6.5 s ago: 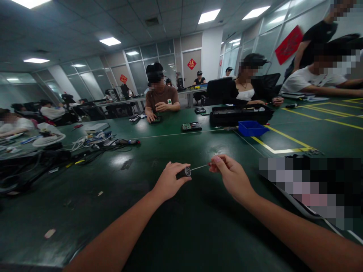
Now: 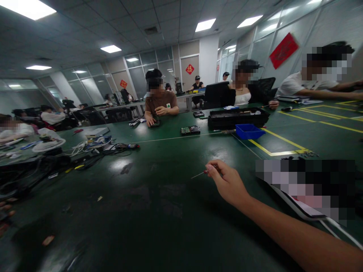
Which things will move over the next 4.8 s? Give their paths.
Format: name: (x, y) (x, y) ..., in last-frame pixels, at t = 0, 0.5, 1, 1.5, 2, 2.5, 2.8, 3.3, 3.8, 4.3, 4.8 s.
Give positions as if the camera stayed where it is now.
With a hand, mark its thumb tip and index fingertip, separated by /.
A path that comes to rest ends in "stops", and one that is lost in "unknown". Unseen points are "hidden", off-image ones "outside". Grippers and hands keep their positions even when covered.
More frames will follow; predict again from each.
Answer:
small black cylinder with silver rim: hidden hidden hidden (166, 167) (186, 171) (183, 174) (183, 174) (184, 175) (183, 173) stops

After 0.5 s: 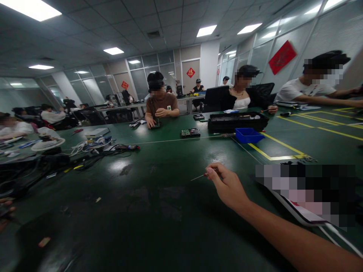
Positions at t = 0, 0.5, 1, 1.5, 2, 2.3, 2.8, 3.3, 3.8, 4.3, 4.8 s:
small black cylinder with silver rim: hidden hidden (166, 169) (186, 174) (183, 177) stops
right hand: (208, 169)/(205, 171) (207, 168)/(205, 172) (207, 168)/(204, 168) (207, 164)/(206, 170) (206, 161)/(205, 166) (206, 164)/(203, 166) (205, 166)/(206, 171) (206, 168)/(202, 167) (206, 166)/(206, 167) (210, 162)/(208, 166) (206, 166)/(205, 167)

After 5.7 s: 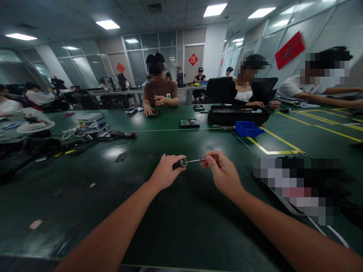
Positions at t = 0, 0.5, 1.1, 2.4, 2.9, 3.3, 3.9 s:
small round black insert: hidden hidden hidden (184, 165) (189, 172) stops
left hand: (184, 169)/(187, 158) (184, 169)/(187, 159) (184, 170)/(188, 160) (183, 170)/(187, 160) (181, 170)/(186, 162) (179, 164)/(180, 155) (195, 177)/(193, 172)
right hand: (206, 156)/(205, 157) (202, 158)/(205, 166) (206, 156)/(200, 160) (208, 153)/(205, 157) (206, 157)/(204, 160) (209, 154)/(206, 157) (210, 153)/(207, 155)

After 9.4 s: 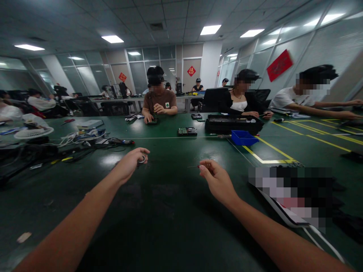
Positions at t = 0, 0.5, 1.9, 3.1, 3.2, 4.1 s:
small red-handled screwdriver: (199, 166) (197, 173) (197, 174) (198, 171) stops
small black cylinder with silver rim: (142, 159) (177, 177) stops
left hand: (144, 159)/(149, 153) (179, 182)/(185, 174) stops

